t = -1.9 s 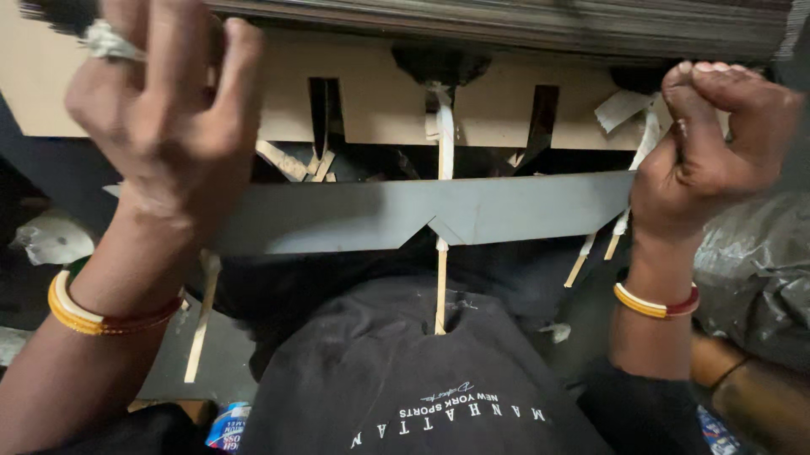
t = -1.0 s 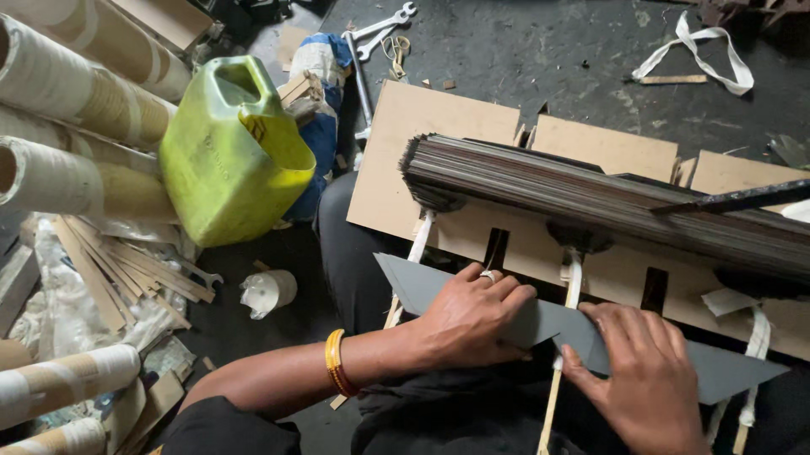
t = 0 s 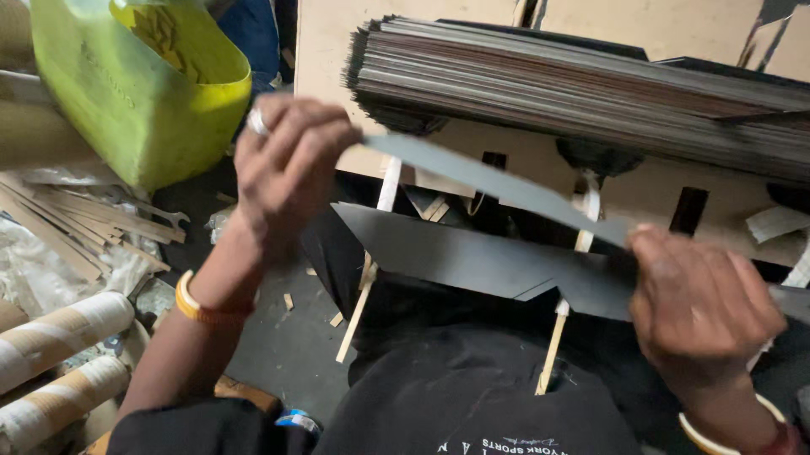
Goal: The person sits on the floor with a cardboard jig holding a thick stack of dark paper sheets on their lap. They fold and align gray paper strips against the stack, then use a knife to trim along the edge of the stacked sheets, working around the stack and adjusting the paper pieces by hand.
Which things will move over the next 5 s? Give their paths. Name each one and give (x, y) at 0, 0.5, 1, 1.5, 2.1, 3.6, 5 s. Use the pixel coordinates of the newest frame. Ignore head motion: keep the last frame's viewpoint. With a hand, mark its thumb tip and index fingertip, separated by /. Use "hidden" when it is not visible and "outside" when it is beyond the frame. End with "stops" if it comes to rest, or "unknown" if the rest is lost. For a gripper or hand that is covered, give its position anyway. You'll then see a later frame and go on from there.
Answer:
gray notched strip: (557, 206) (561, 148) (564, 158) (564, 141) (585, 142) (593, 144) hidden
gray notched strip: (557, 269) (557, 269) (557, 269) (557, 269) (557, 269) (557, 269) (576, 278)
left hand: (355, 125)/(358, 119) (331, 92)/(324, 93) (320, 92)/(303, 95) (310, 94)/(301, 90) (345, 120)/(345, 102) (390, 116)/(395, 122) (504, 281)/(525, 269)
right hand: (660, 255)/(650, 239) (645, 173)/(635, 163) (640, 189)/(638, 169) (662, 160)/(649, 141) (709, 183)/(707, 183) (771, 200)/(757, 208) (600, 291)/(625, 281)

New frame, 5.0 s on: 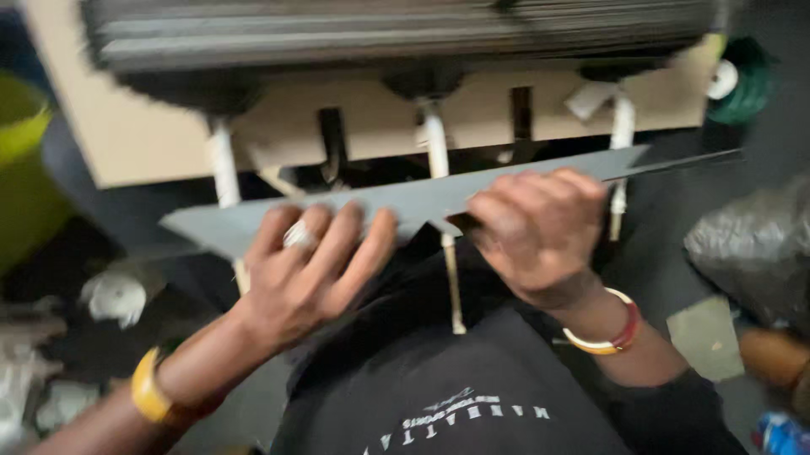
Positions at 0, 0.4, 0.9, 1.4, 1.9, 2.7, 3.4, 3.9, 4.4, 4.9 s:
gray notched strip: (437, 202) (461, 176) (463, 93) (452, 94) (460, 88) (432, 71) (423, 67) (420, 68) (421, 73) (431, 73)
left hand: (374, 229)/(381, 209) (369, 207)/(384, 182) (368, 96)/(422, 78) (422, 45)/(448, 40) (386, 59)/(454, 49) (369, 76)/(383, 54) (204, 106)/(225, 100) (206, 110)/(222, 93) (205, 113)/(226, 103) (227, 118)/(241, 104)
right hand: (461, 206)/(470, 188) (662, 145)/(634, 134) (731, 81)/(714, 58) (763, 68)/(756, 62) (758, 58)/(753, 61) (692, 69)/(689, 65) (663, 76)/(643, 62) (652, 78)/(637, 75) stops

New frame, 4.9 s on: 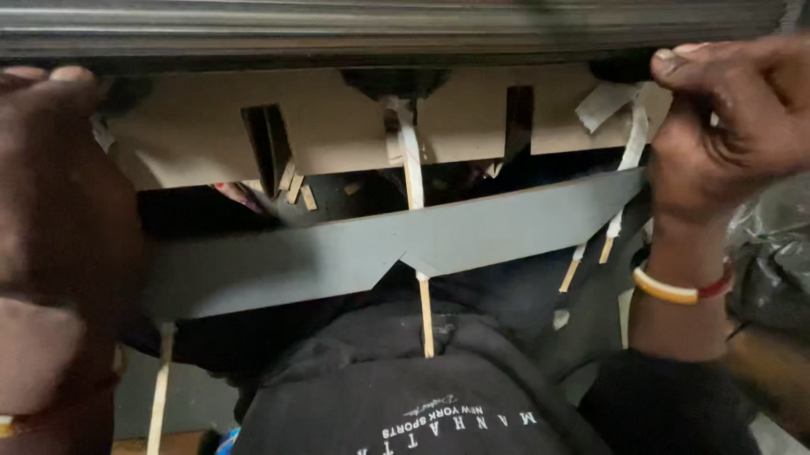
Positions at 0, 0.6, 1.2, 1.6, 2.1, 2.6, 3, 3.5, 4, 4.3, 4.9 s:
gray notched strip: (399, 66) (387, 60) (392, 43) (394, 36) hidden hidden hidden hidden hidden hidden hidden
gray notched strip: (400, 239) (400, 239) (400, 239) (400, 239) (392, 219) (403, 230) (378, 228) (270, 72) (263, 80) (270, 94) (333, 51)
left hand: (94, 115)/(113, 97) (84, 80)/(88, 78) (51, 46)/(62, 23) (45, 30)/(50, 0) (374, 256)/(345, 172) (378, 270)/(355, 186) (221, 260)/(216, 240) outside outside outside outside
right hand: (676, 84)/(661, 84) (661, 85)/(648, 84) (658, 31)/(642, 47) (651, 45)/(632, 45) (426, 242)/(445, 167) (424, 239)/(459, 186) (500, 215)/(505, 201) (477, 108)/(476, 86) (468, 92)/(465, 69) (456, 100)/(453, 59) (531, 65)/(529, 62)

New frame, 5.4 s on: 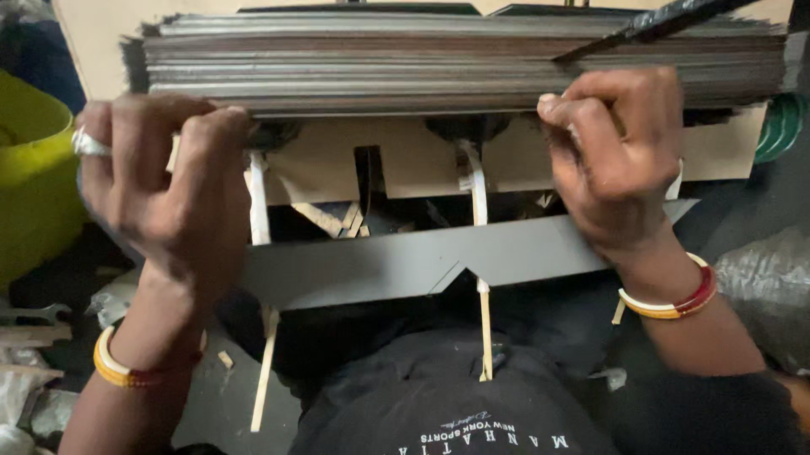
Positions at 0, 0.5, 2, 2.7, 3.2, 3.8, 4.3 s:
knife with black taped handle: (658, 24) (658, 24) (685, 199) (682, 237) (634, 221) (655, 178) outside
gray notched strip: (424, 112) (420, 115) (459, 123) (477, 118) (476, 131) (466, 118) (464, 112)
left hand: (221, 127)/(226, 137) (353, 140)/(362, 110) (418, 111)/(428, 99) (445, 108)/(448, 106) (435, 116)/(441, 116) (422, 120)/(422, 116) (439, 109)/(423, 101)
right hand: (561, 119)/(559, 118) (599, 104)/(638, 71) (651, 211)/(692, 190) (635, 255)/(660, 217) (606, 244)/(616, 216) (636, 179)/(654, 176) outside

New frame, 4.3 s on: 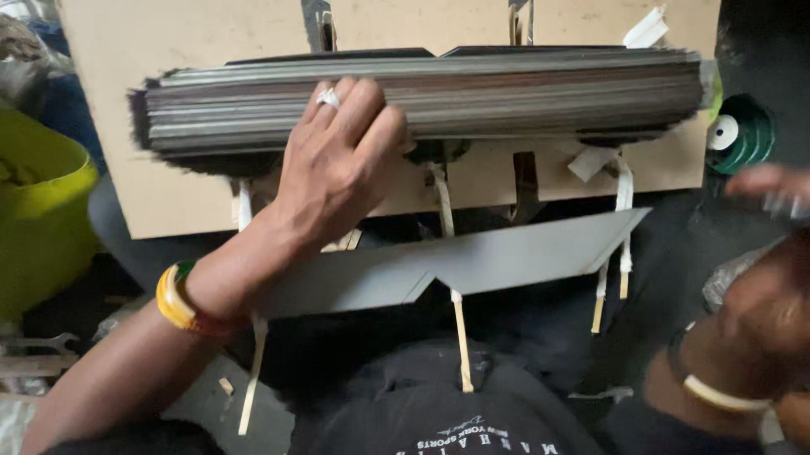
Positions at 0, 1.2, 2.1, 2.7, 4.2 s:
knife with black taped handle: (787, 205) hidden (503, 76) stops
gray notched strip: (437, 260) (437, 260) (437, 260) (433, 252) (489, 154)
left hand: (403, 139)/(386, 133) (217, 166)/(225, 156) (376, 240)/(357, 215) (408, 294)/(397, 233) (437, 154)/(479, 123)
right hand: (740, 200)/(776, 188) (591, 149)/(581, 152) (468, 266)/(482, 210) (455, 276)/(465, 228) (743, 130)/(724, 122)

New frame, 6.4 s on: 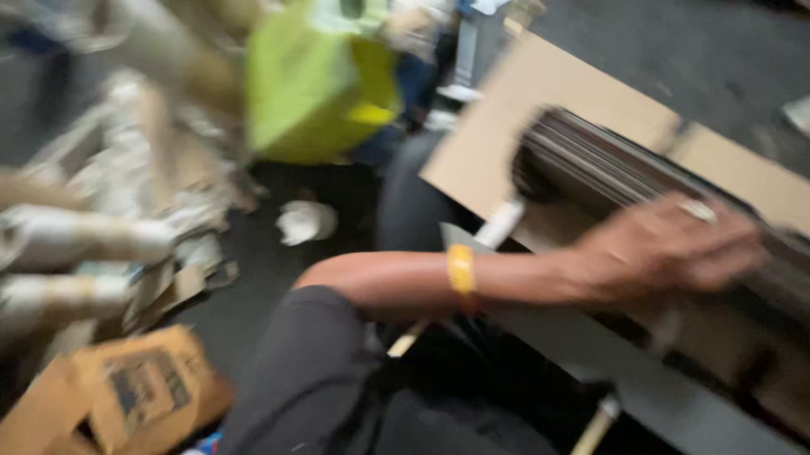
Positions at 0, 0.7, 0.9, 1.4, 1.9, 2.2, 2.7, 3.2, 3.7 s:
left hand: (713, 254)/(766, 245) (693, 273)/(716, 266) (700, 274)/(723, 266) (674, 261)/(691, 263) (607, 218)/(641, 221) (557, 197)/(579, 200) (550, 199)/(573, 196) (547, 192)/(559, 203) (561, 194)/(573, 197)
right hand: (780, 278)/(791, 267) outside (807, 409)/(799, 415) outside outside outside outside outside outside

